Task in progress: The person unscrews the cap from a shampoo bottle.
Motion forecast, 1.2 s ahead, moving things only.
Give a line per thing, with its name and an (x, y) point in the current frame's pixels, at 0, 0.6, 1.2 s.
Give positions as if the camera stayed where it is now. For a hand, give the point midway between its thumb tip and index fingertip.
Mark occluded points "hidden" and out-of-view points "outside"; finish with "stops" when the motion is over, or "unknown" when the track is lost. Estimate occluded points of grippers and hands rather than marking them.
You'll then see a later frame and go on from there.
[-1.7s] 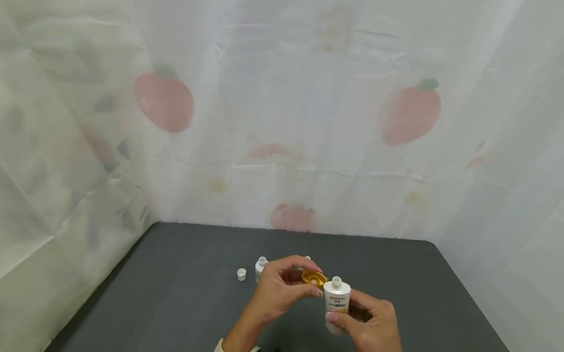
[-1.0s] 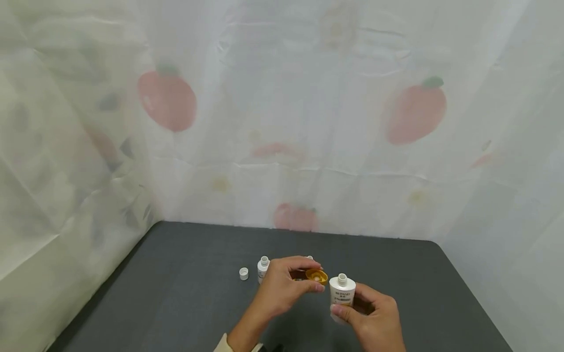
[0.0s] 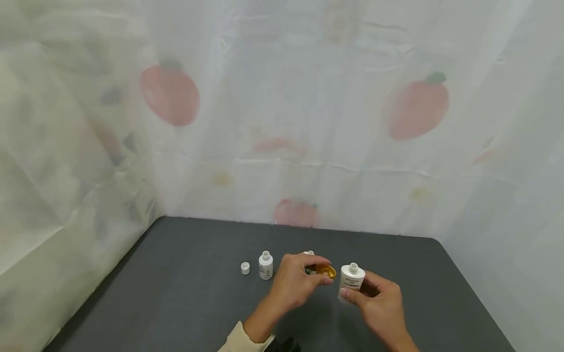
white shampoo bottle: (350, 286) (354, 282) (359, 278)
right hand: (337, 284) (341, 280) (347, 275)

